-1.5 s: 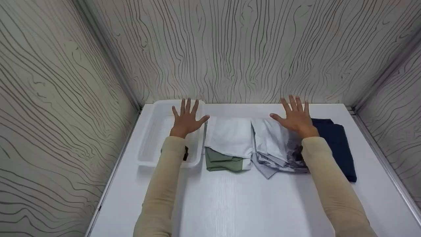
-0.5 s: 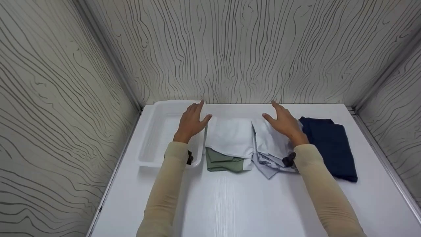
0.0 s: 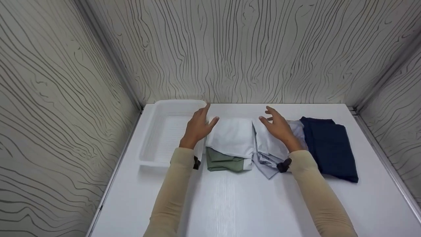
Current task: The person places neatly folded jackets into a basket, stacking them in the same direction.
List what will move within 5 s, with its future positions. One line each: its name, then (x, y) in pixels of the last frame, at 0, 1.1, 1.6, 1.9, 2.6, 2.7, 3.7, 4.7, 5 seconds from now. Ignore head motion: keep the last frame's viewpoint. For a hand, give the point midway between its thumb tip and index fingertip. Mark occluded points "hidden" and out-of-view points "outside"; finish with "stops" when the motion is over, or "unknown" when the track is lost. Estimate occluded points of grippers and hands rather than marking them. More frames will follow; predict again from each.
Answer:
folded white and green jacket: (230, 144) (230, 144) (230, 144) (230, 144) (230, 143) (230, 143) (233, 146) (233, 136) (234, 133)
left hand: (219, 116) (226, 129) (226, 136) (222, 139) (217, 143) (217, 142) (219, 138) (228, 125) (229, 123)
right hand: (269, 117) (257, 130) (256, 134) (255, 138) (254, 143) (254, 142) (252, 145) (253, 138) (255, 134)

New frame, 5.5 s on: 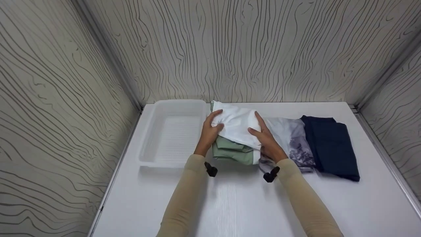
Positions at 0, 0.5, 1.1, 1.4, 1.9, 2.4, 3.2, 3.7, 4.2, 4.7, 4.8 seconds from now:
folded white and green jacket: (236, 132) (237, 131) (235, 128) (232, 126) (224, 124) (213, 123) (198, 122) (189, 122) (181, 124) (177, 126) (176, 127)
left hand: (228, 123) (228, 125) (224, 124) (221, 117) (211, 115) (201, 114) (187, 114) (178, 115) (170, 116) (165, 119) (164, 119)
right hand: (257, 126) (255, 124) (254, 120) (251, 118) (244, 116) (234, 115) (220, 116) (212, 117) (205, 119) (200, 122) (199, 123)

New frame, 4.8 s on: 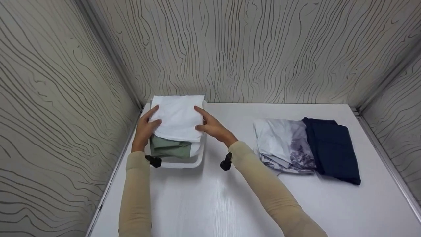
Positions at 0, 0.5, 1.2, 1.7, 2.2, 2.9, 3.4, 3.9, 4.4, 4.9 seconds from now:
folded white and green jacket: (177, 126) (176, 130) (178, 134) (178, 138) stops
left hand: (165, 118) (165, 123) (168, 129) (168, 136) (179, 144) (190, 139) (206, 134) (221, 133) (236, 134) (249, 138)
right hand: (200, 123) (198, 127) (198, 132) (197, 140) (198, 144) (218, 133) (244, 131) (266, 132) (284, 134) (303, 137)

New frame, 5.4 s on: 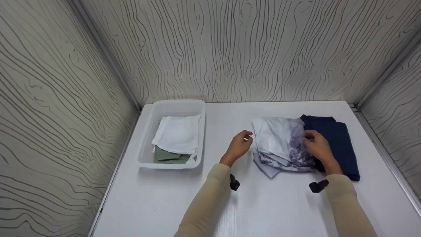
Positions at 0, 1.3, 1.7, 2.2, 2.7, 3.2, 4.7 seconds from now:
folded white and purple patterned jacket: (282, 144) (277, 146) (273, 148) (269, 152) (269, 154) (268, 154) (257, 137)
left hand: (257, 142) (262, 149) (258, 148) (254, 151) (252, 146) (258, 149) (245, 131)
right hand: (308, 141) (300, 149) (295, 152) (292, 147) (294, 143) (285, 148) (276, 133)

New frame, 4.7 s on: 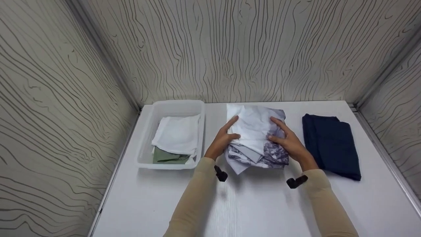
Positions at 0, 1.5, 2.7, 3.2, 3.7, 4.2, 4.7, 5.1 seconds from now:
folded white and purple patterned jacket: (257, 137) (241, 125) (218, 123) (210, 124) (203, 125) (197, 126) (191, 127) (187, 129)
left hand: (244, 131) (228, 121) unknown
right hand: (275, 133) (261, 119) (236, 116) (230, 117) (222, 118) (217, 120) (211, 121) (207, 123)

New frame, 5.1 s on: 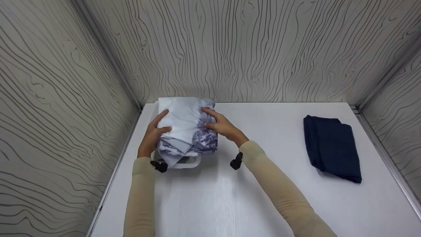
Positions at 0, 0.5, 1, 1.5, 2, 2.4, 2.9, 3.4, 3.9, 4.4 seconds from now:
folded white and purple patterned jacket: (187, 128) (183, 129) (178, 128) (174, 128) (173, 130) (173, 133) (176, 137) stops
left hand: (175, 125) (170, 125) (164, 124) (160, 124) (160, 126) (161, 130) (163, 134) (168, 138) (169, 138) (172, 135)
right hand: (208, 122) (204, 124) (199, 125) (195, 126) (194, 130) (195, 133) (194, 138) (195, 137) (200, 139) (204, 138)

